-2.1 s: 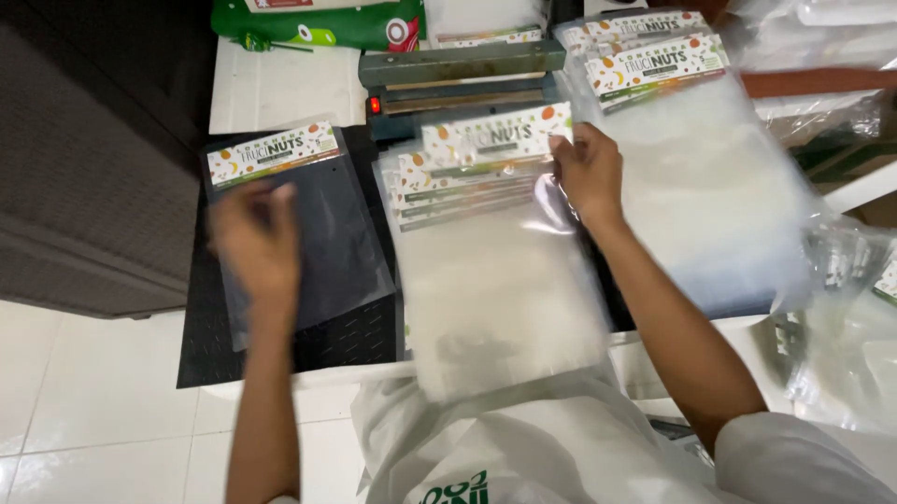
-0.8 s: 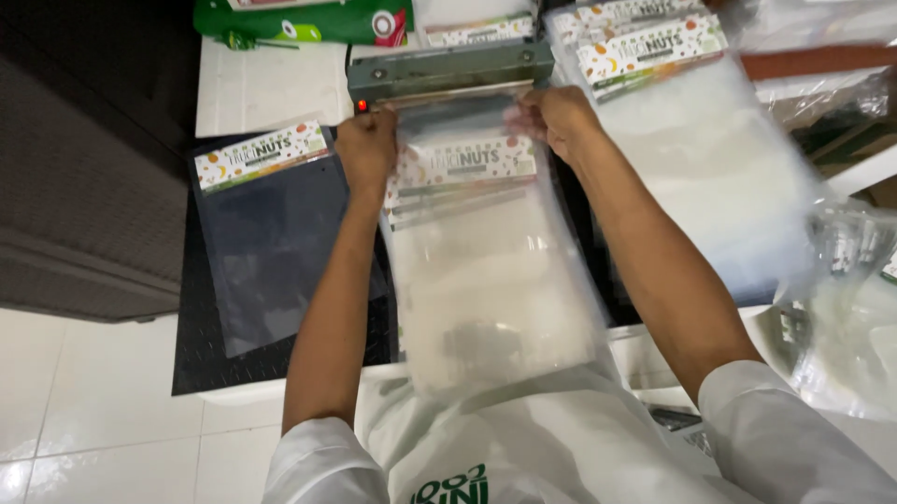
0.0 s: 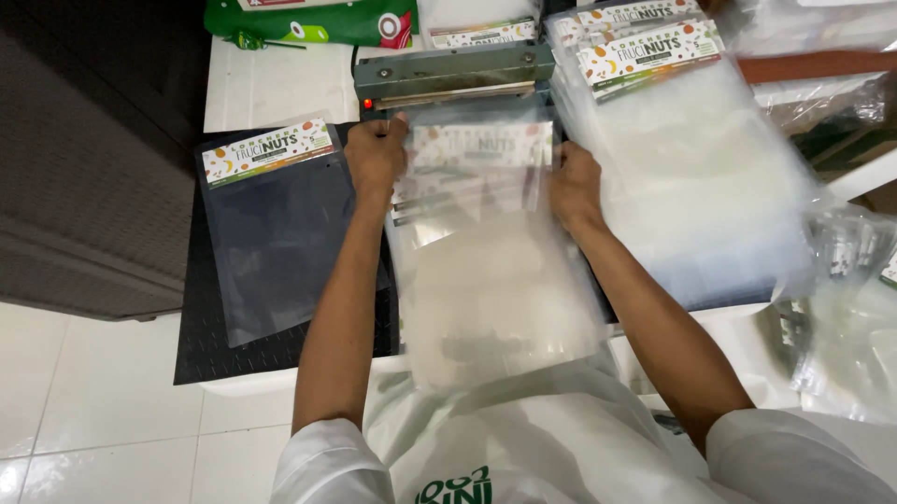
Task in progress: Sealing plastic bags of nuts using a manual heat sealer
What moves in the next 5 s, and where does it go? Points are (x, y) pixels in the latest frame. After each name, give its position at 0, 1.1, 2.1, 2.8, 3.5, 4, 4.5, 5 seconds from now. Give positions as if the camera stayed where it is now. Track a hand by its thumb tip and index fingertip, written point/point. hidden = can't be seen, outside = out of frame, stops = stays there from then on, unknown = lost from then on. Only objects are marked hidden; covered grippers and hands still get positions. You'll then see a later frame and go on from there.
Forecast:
clear plastic bag with FruciNuts label: (474, 171) (292, 221) (292, 221) (292, 221) hidden hidden hidden hidden
clear plastic bag with FruciNuts label: (493, 245) (473, 190) (470, 165) (463, 177) (289, 223) stops
clear plastic bag with FruciNuts label: hidden hidden (487, 258) (498, 247) (484, 210) (471, 163) stops
left hand: (398, 120)/(402, 132) (395, 153)/(403, 170) (393, 110)/(396, 123) (382, 138)/(389, 147) (367, 165)/(364, 175) (395, 127)/(406, 142) stops
right hand: (537, 165)/(546, 161) (514, 122)/(516, 122) (511, 177)/(510, 156) (555, 176)/(553, 171) (526, 125)/(525, 129) (521, 100)/(520, 108) (562, 137)/(531, 125) (530, 180)/(535, 176)

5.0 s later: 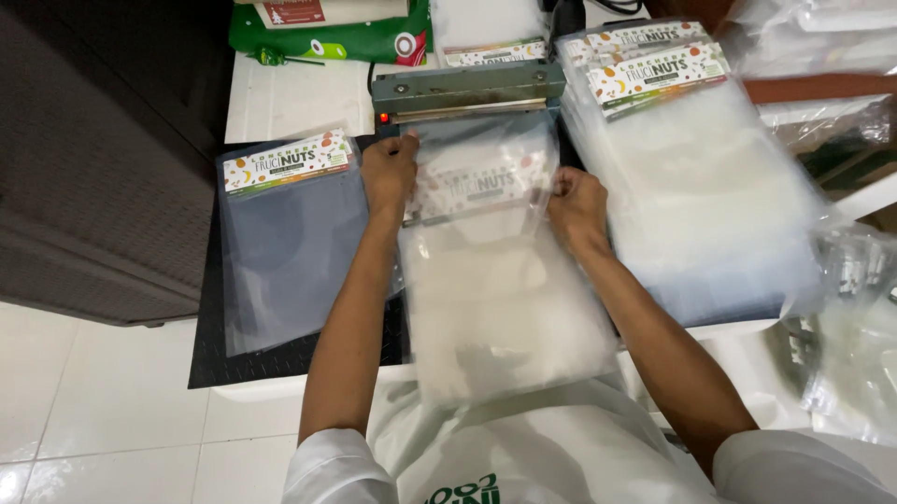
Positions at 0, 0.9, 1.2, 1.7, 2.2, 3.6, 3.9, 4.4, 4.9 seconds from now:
clear plastic bag with FruciNuts label: (479, 176) (300, 233) (300, 233) (300, 233) (300, 233) (300, 233) (300, 233) hidden hidden
clear plastic bag with FruciNuts label: (500, 273) (501, 238) (485, 197) (481, 183) (477, 178) (487, 173) (451, 192) (307, 231) (307, 231)
clear plastic bag with FruciNuts label: hidden hidden hidden (495, 278) (495, 278) (505, 289) (505, 289) (505, 256) (482, 198)
left hand: (411, 137)/(419, 150) (317, 181)/(271, 184) (409, 159)/(418, 171) (399, 135)/(411, 157) (403, 141)/(415, 158) (413, 153)/(415, 169) (380, 174)/(372, 193) (311, 194)/(286, 194) (410, 147)/(413, 163)
right hand: (539, 192)/(544, 188) (534, 145)/(542, 144) (524, 120)/(530, 127) (524, 108)/(523, 116) (534, 112)/(528, 124) (526, 206)/(562, 195) (541, 208)/(568, 203) (536, 153)/(543, 151) (530, 139)/(529, 145)

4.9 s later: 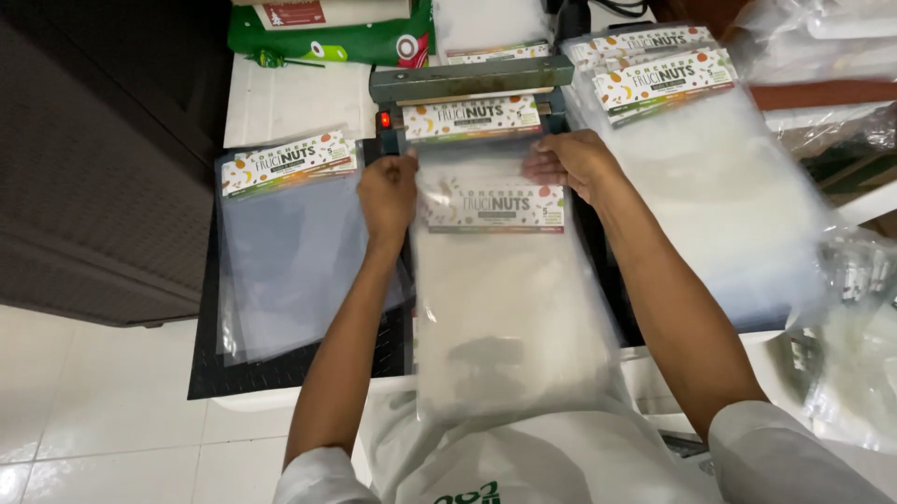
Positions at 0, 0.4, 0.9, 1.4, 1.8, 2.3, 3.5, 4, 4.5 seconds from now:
clear plastic bag with FruciNuts label: (484, 203) (484, 182) (482, 187) (483, 183) (447, 207) (309, 239) stops
clear plastic bag with FruciNuts label: (507, 301) (507, 301) (507, 301) (508, 281) (503, 280) (511, 264) (482, 186) (480, 185) (439, 198)
left hand: (411, 152)/(414, 168) (413, 142)/(418, 158) (412, 139)/(416, 152) (413, 138)/(418, 152) (377, 173)/(378, 187) (304, 200)/(262, 194) (415, 140)/(417, 162) (414, 138)/(416, 160) (376, 163)/(370, 180)
right hand: (533, 144)/(532, 151) (536, 115)/(532, 124) (541, 204)/(546, 194) (545, 171)/(567, 174) (526, 213)/(573, 175) (549, 161)/(559, 165) (550, 192)/(553, 157) (536, 208)/(553, 191) (541, 209)/(556, 203)

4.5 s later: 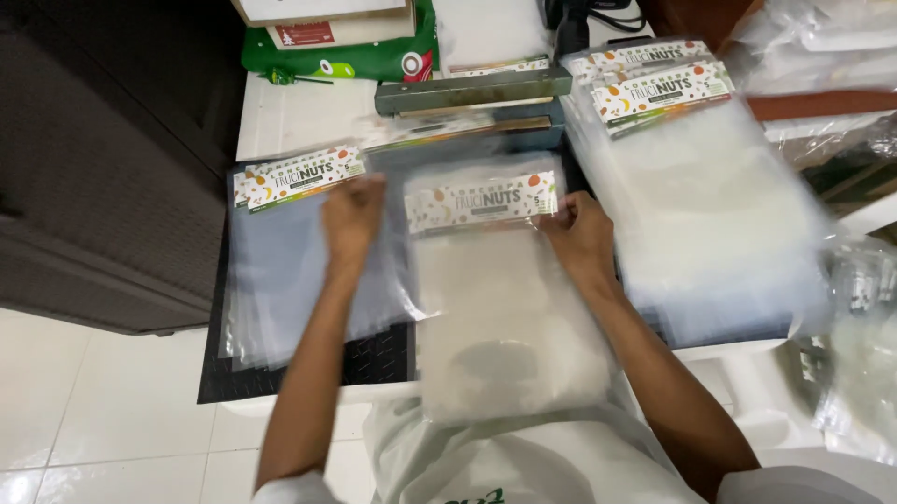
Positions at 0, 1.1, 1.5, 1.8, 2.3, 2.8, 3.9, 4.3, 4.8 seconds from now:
clear plastic bag with FruciNuts label: (442, 210) (312, 251) (312, 251) (312, 251) (312, 251) hidden hidden hidden hidden
clear plastic bag with FruciNuts label: (502, 290) (486, 201) (485, 200) (487, 196) (485, 196) (333, 236) (315, 251) stops
clear plastic bag with FruciNuts label: hidden (502, 298) (502, 298) (502, 298) (503, 298) (504, 293) (487, 197) stops
left hand: (381, 177)/(375, 193) (409, 150)/(415, 167) (413, 150)/(416, 162) (419, 149)/(420, 165) (410, 156)/(415, 167) (267, 222)/(251, 233) (407, 143)/(410, 157) (418, 160)/(422, 177) (412, 163)/(419, 178)
right hand: (541, 220)/(556, 214) (537, 129)/(537, 139) (562, 168)/(540, 148) (541, 224)/(538, 198) (549, 231)/(555, 222) (541, 216)/(562, 212) (536, 131)/(534, 140) (556, 147)/(540, 140) (530, 214)/(547, 202)

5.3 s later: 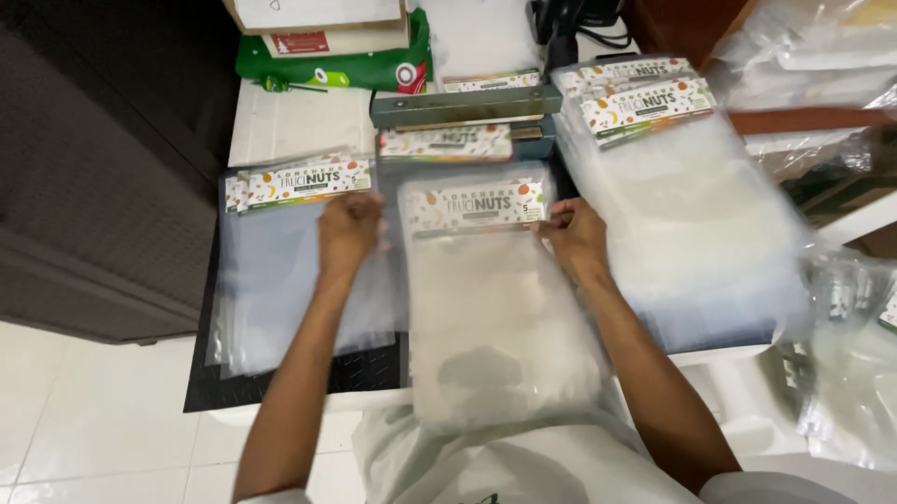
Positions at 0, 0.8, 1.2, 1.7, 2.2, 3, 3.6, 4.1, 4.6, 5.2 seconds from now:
clear plastic bag with FruciNuts label: (448, 228) (308, 257) (308, 257) (308, 257) (308, 257) hidden hidden hidden hidden hidden
clear plastic bag with FruciNuts label: (495, 297) (483, 248) (482, 224) (481, 205) (476, 204) (331, 250) (309, 260) stops
clear plastic bag with FruciNuts label: hidden hidden (496, 299) (496, 299) (494, 295) (501, 287) (482, 231) (481, 207) (480, 205) (476, 221)
left hand: (381, 207)/(383, 212) (420, 199)/(417, 207) (409, 167)/(413, 183) (407, 158)/(413, 169) (405, 158)/(414, 172) (264, 231)/(249, 253) (418, 184)/(423, 195) (413, 160)/(418, 175) (412, 157)/(418, 173) (406, 173)/(411, 185)
right hand: (535, 228)/(554, 213) (540, 167)/(541, 169) (528, 155)/(528, 162) (543, 145)/(530, 144) (538, 215)/(546, 192) (541, 203)/(549, 200) (523, 142)/(520, 154) (530, 139)/(526, 145) (527, 194)/(519, 175) (535, 212)/(549, 207)

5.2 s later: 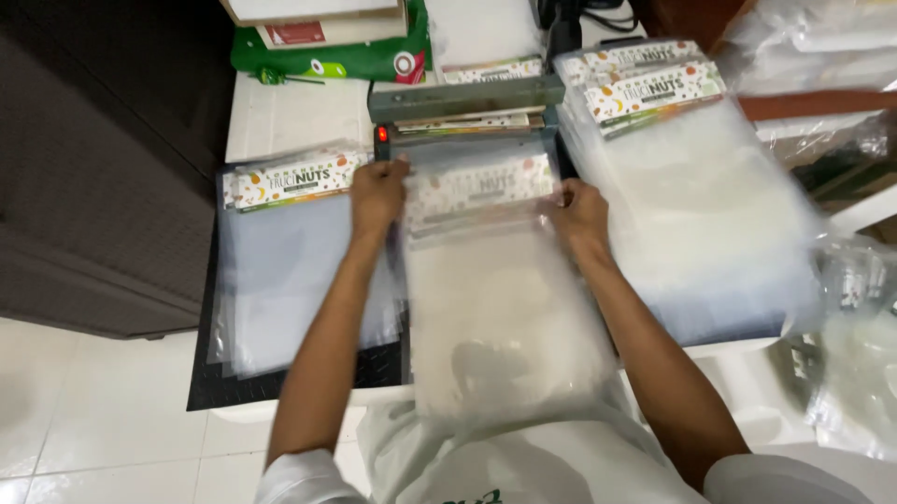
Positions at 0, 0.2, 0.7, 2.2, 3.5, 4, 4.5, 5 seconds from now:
clear plastic bag with FruciNuts label: (476, 213) (394, 235) (306, 255) (306, 255) hidden hidden hidden hidden
clear plastic bag with FruciNuts label: (505, 283) (509, 280) (493, 247) (483, 196) (304, 259) stops
clear plastic bag with FruciNuts label: hidden hidden hidden (501, 288) (486, 225) (482, 196) stops
left hand: (405, 165)/(410, 177) (334, 205)/(343, 200) (356, 197)/(356, 204) (406, 152)/(414, 170) (413, 187)/(423, 196) (399, 156)/(405, 167) stops
right hand: (537, 203)/(551, 198) (546, 198)/(554, 198) (527, 155)/(529, 158) (548, 180)/(552, 183) (526, 131)/(527, 145) (529, 125)/(530, 134) (553, 198)/(549, 144) (533, 198)/(546, 192)

